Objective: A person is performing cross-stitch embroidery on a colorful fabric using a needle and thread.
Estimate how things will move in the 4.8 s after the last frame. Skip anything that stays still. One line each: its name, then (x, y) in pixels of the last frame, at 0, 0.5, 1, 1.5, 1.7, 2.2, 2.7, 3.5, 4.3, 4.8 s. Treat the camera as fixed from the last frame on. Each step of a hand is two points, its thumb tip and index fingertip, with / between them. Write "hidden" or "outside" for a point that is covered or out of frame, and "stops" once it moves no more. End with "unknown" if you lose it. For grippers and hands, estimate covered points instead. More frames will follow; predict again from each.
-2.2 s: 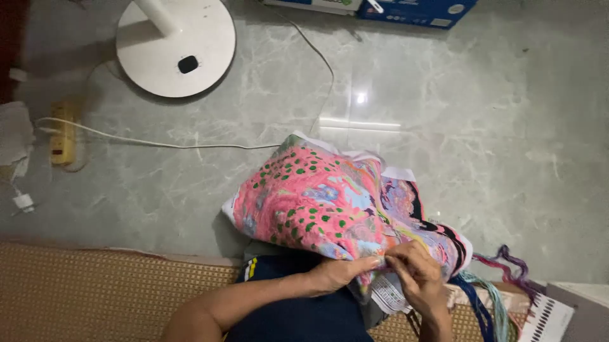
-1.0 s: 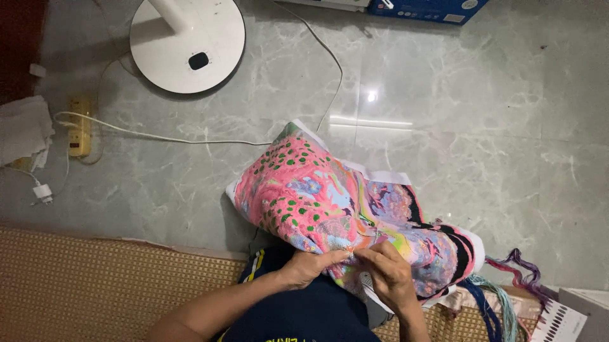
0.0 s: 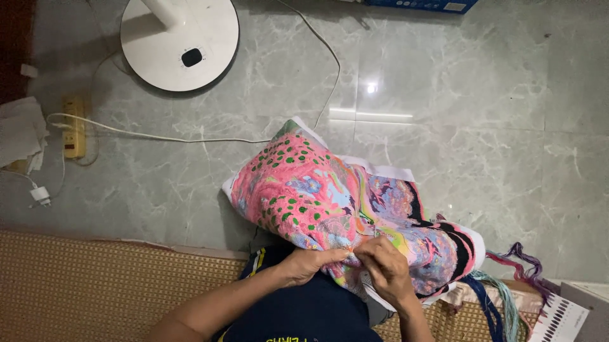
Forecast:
needle with pale thread: (352, 250) (354, 251) (355, 251) (375, 253) (358, 246) (357, 252) (353, 257) (361, 242) (355, 251) (355, 252)
right hand: (359, 256)/(355, 250) (360, 259)/(359, 254) (363, 264)/(360, 252) (378, 259)/(377, 255) (364, 253)/(361, 231) (363, 255)/(362, 253) (356, 260)/(361, 254) (364, 246)/(368, 237) (366, 267)/(359, 251) (365, 266)/(360, 252)

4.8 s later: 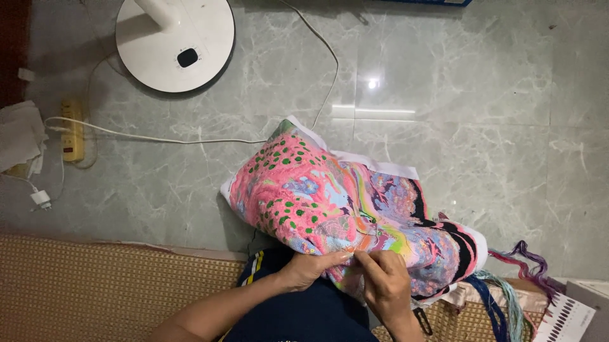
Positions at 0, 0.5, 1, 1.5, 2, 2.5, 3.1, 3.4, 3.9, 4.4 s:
right hand: (363, 266)/(357, 252) (367, 268)/(358, 252) (358, 266)/(357, 250) (344, 268)/(354, 244) (361, 259)/(358, 250) (359, 259)/(355, 251) (359, 260)/(354, 251) (358, 259)/(353, 250) (359, 255)/(357, 246) (356, 251)/(355, 250)

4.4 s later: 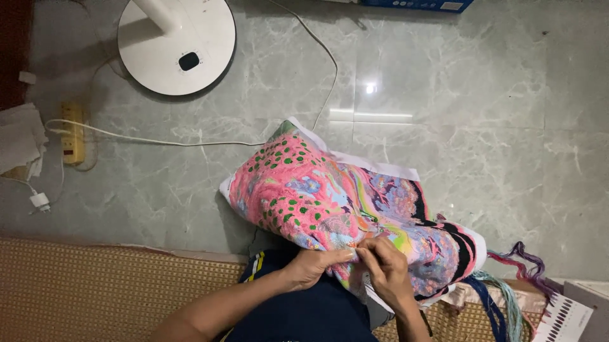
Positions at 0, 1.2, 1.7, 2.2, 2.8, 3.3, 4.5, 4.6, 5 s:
needle with pale thread: (355, 248) hidden (364, 253) (362, 256) (436, 271) (363, 251) (354, 254) (352, 254) (358, 254)

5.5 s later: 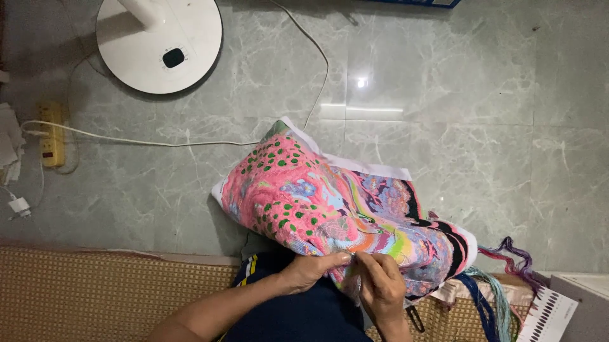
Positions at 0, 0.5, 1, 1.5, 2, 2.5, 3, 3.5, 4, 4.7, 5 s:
needle with pale thread: (354, 254) (352, 253) (352, 249) (352, 247) (350, 249) (350, 249) (356, 249) (341, 249) (351, 248) (364, 247) (358, 247)
left hand: (344, 259)/(355, 251) (344, 259)/(353, 253) (346, 257)/(355, 247) (344, 253)/(355, 244) (341, 252)/(348, 242) (339, 252)/(347, 252) (342, 259)/(349, 252) (342, 257)/(345, 235) (344, 257)/(350, 239) (342, 256)/(349, 244) (339, 257)/(346, 248)
right hand: (360, 267)/(360, 251) (363, 266)/(358, 252) (350, 269)/(354, 249) (357, 256)/(358, 246) (356, 258)/(355, 248) (355, 256)/(353, 250) (362, 254)/(360, 250) (340, 261)/(346, 243) (504, 201)/(508, 216) (370, 256)/(365, 226) (359, 250)/(358, 247)

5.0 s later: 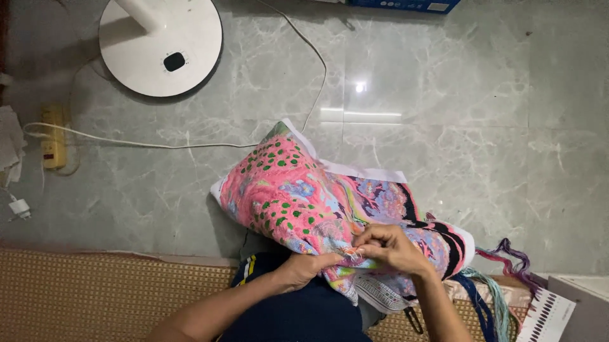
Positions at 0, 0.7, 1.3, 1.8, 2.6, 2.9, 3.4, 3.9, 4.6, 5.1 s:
needle with pale thread: (356, 250) (450, 188) (368, 248) (364, 255) (351, 250) (350, 249) stops
left hand: (337, 259)/(344, 251) (339, 263)/(347, 248) (341, 262)/(348, 252) (341, 256)/(351, 248) (340, 254)/(348, 242) (339, 253)/(348, 244) (341, 255)/(349, 242) (341, 253)/(350, 244) (342, 253)/(350, 240) (343, 250)/(345, 240)
right hand: (358, 253)/(356, 250) (460, 177)/(456, 187) (364, 252)/(376, 237) (367, 262)/(365, 253) (356, 267)/(355, 249) (358, 267)/(355, 249) (350, 267)/(354, 245) (354, 271)/(354, 249) (356, 267)/(353, 246) (341, 265)/(352, 242)

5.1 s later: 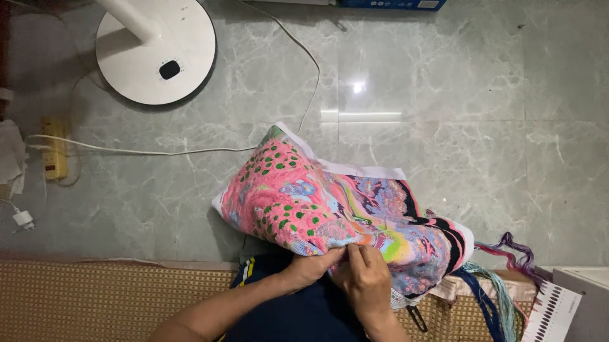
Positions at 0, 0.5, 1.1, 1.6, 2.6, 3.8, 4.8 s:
needle with pale thread: (347, 245) (348, 247) (348, 249) (346, 249) (350, 248) (341, 256) hidden
left hand: (342, 251)/(344, 241) (338, 253)/(344, 236) (338, 253)/(343, 236) (336, 253)/(344, 253) (341, 258)/(348, 250) (344, 258)/(345, 243) (340, 259)/(348, 244)
right hand: (340, 266)/(351, 242) (353, 256)/(352, 246) (354, 258)/(352, 249) (353, 257)/(349, 249) (355, 252)/(354, 251) (336, 265)/(346, 257) unknown

